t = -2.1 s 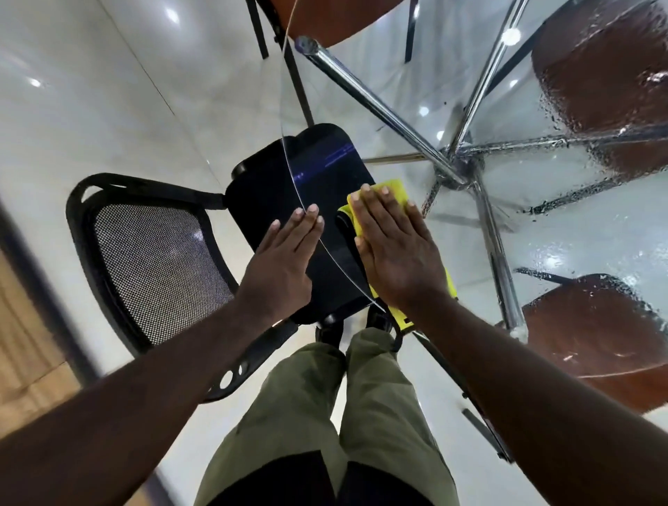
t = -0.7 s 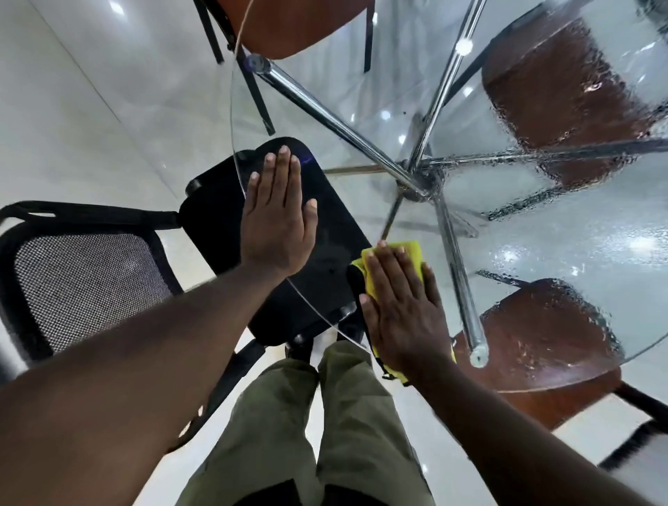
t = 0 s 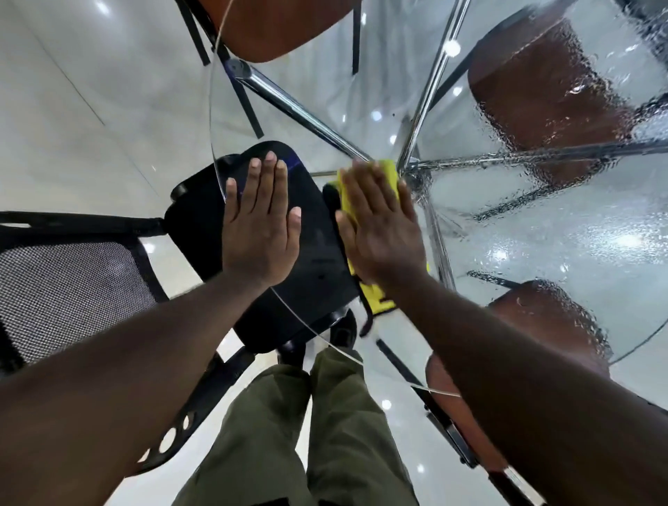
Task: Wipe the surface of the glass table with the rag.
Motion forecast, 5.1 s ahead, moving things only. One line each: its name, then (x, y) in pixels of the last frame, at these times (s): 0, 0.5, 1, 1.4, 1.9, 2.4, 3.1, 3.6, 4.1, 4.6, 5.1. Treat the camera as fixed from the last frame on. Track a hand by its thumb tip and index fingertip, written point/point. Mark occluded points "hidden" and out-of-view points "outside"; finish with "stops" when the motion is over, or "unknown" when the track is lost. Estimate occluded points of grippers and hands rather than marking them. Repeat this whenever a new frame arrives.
yellow rag with black trim: (374, 232) (419, 303) (425, 327) (391, 297) (356, 317) (362, 288) (337, 241) (240, 172) (368, 352) (411, 340) (408, 216)
left hand: (290, 208)/(272, 164) (305, 213)/(280, 167) (306, 213)/(280, 166) (306, 214)/(282, 167) (305, 213)/(279, 168) (295, 209)/(283, 168) (219, 240)/(230, 240) (175, 236)/(186, 243) (213, 239)/(214, 238) (346, 226)/(340, 178) (347, 229)/(340, 185)
right hand: (342, 212)/(350, 168) (385, 266)/(404, 222) (391, 310)/(407, 264) (362, 277)/(378, 234) (336, 326)/(323, 288) (341, 309)/(315, 275) (300, 240)/(311, 192) (205, 175)/(213, 152) (346, 377)/(328, 358) (389, 327)/(394, 288) (378, 218)/(394, 170)

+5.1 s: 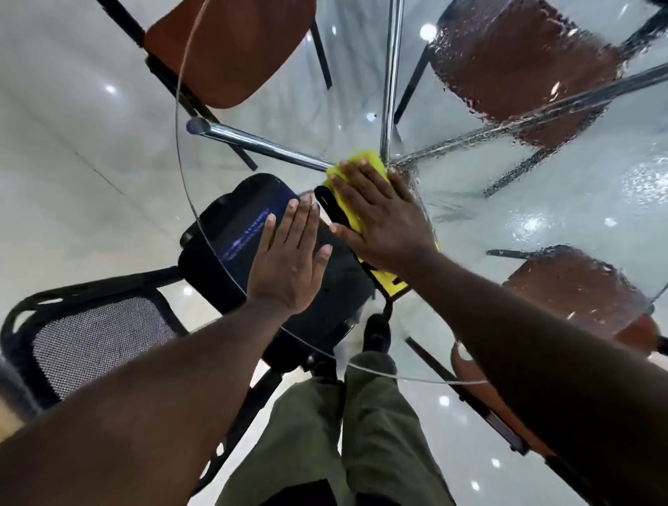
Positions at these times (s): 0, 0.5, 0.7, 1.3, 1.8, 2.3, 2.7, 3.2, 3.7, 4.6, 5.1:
yellow rag with black trim: (374, 219) (370, 199) (447, 273) (467, 302) (455, 349) (495, 362) (469, 365) (476, 364) (483, 361) (515, 359) (507, 289)
left hand: (321, 244)/(306, 205) (323, 244)/(309, 205) (323, 246)/(310, 206) (331, 247)/(313, 202) (406, 295)/(417, 248) (407, 295)/(419, 252) (409, 297)/(419, 252) (408, 297)/(421, 252) (405, 293)/(420, 251) (407, 294)/(420, 251) (406, 289)/(406, 238)
right hand: (345, 227)/(351, 179) (334, 200)/(335, 153) (417, 256)/(436, 210) (460, 273)/(498, 248) (450, 333)/(462, 297) (502, 339)/(562, 347) (522, 352)/(538, 369) (537, 347)/(538, 356) (546, 352)/(538, 356) (497, 340)/(523, 302) (481, 276)/(490, 234)

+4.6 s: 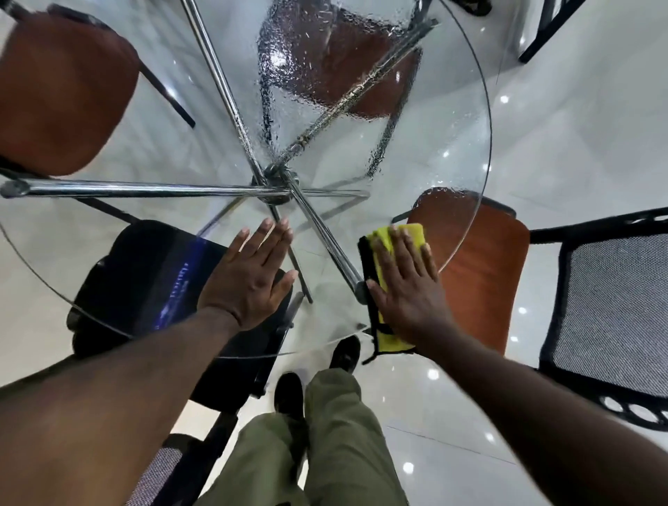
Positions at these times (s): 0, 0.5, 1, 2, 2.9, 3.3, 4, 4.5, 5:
yellow rag with black trim: (397, 287) (365, 231) (365, 179) (252, 134) (299, 154) (296, 164) (274, 154) (227, 107) (319, 146)
left hand: (288, 271)/(284, 229) (285, 267)/(267, 222) (282, 268)/(265, 222) (224, 197)/(183, 164) (224, 199)/(181, 165) (224, 198)/(182, 165) (225, 198)/(183, 164) (224, 197)/(185, 165) (224, 200)/(203, 165)
right hand: (377, 278)/(384, 238) (341, 230)/(333, 192) (344, 167)/(359, 131) (225, 133)/(209, 101) (282, 158)/(255, 137) (278, 164)/(251, 146) (258, 154)/(233, 132) (206, 106)/(183, 78) (290, 150)/(282, 120)

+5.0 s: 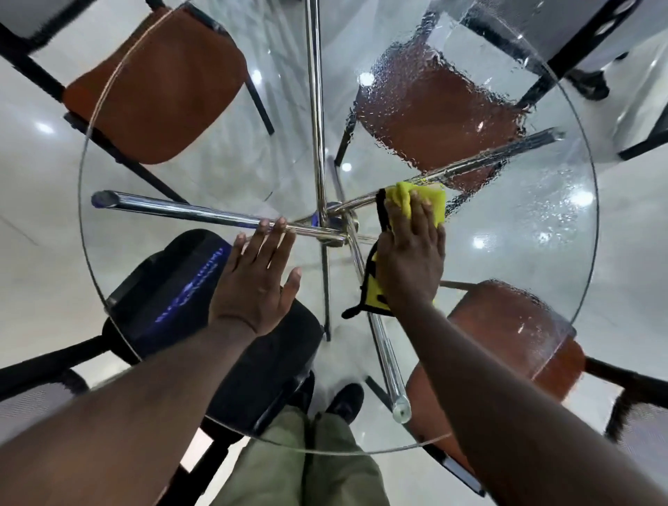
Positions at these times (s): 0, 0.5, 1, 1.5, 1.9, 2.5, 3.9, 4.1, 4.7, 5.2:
yellow rag with black trim: (404, 245) (401, 291) (451, 309) (546, 336) (548, 316) (544, 313) (453, 418) (513, 364) (482, 387) (471, 394)
left hand: (292, 270)/(283, 229) (293, 271)/(285, 230) (397, 310)/(400, 267) (404, 325)/(414, 281) (401, 324)/(414, 282) stops
right hand: (374, 241)/(374, 206) (383, 277)/(388, 237) (451, 301)/(450, 261) (550, 323)/(575, 295) (533, 296)/(555, 273) (575, 293)/(590, 292) (488, 399)/(486, 392) (545, 337)/(544, 339) (519, 364)/(535, 372) (501, 378)/(523, 387)

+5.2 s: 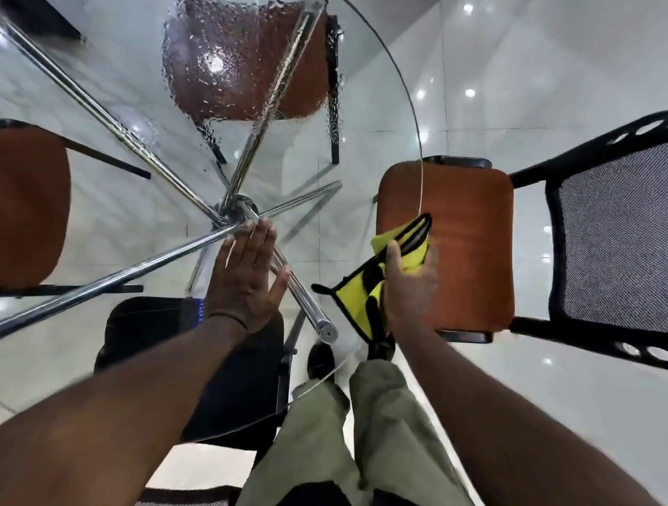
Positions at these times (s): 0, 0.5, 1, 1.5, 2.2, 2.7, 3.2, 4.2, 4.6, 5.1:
yellow rag with black trim: (378, 280) (454, 391) outside outside outside outside outside outside outside outside
left hand: (281, 267)/(266, 227) (326, 291)/(311, 243) outside outside outside outside outside outside outside outside
right hand: (386, 251)/(419, 244) (427, 381)/(454, 332) outside unknown

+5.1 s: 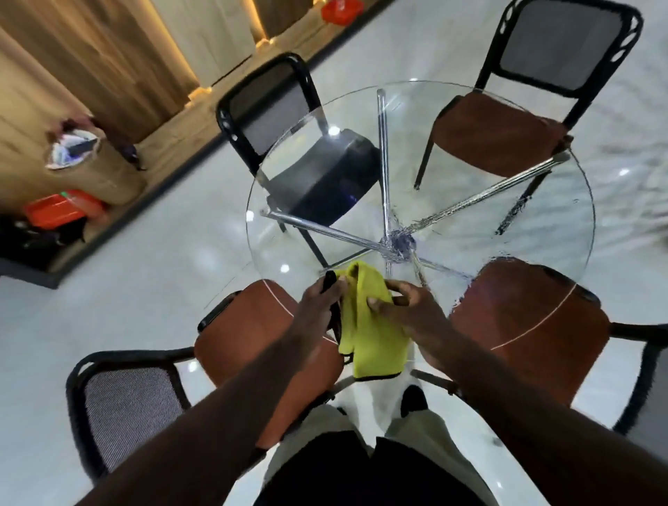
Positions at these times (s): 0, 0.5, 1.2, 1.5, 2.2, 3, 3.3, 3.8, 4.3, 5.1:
yellow rag with black trim: (367, 318) (363, 331) (337, 305) (343, 300) (368, 320) (389, 309) (362, 263) (363, 264) (391, 301) (382, 306)
left hand: (350, 282)/(354, 286) (347, 298)/(344, 316) (297, 286)/(284, 287) (287, 284)/(274, 269) (303, 285)/(290, 264) stops
right hand: (362, 309)/(378, 281) (348, 315)/(349, 276) (341, 309)/(341, 273) (316, 317)/(302, 296) (345, 337)/(329, 319) (363, 318)/(354, 291) (338, 264)/(333, 242) (337, 262)/(334, 238) (368, 316)/(353, 293) (357, 312)/(351, 285)

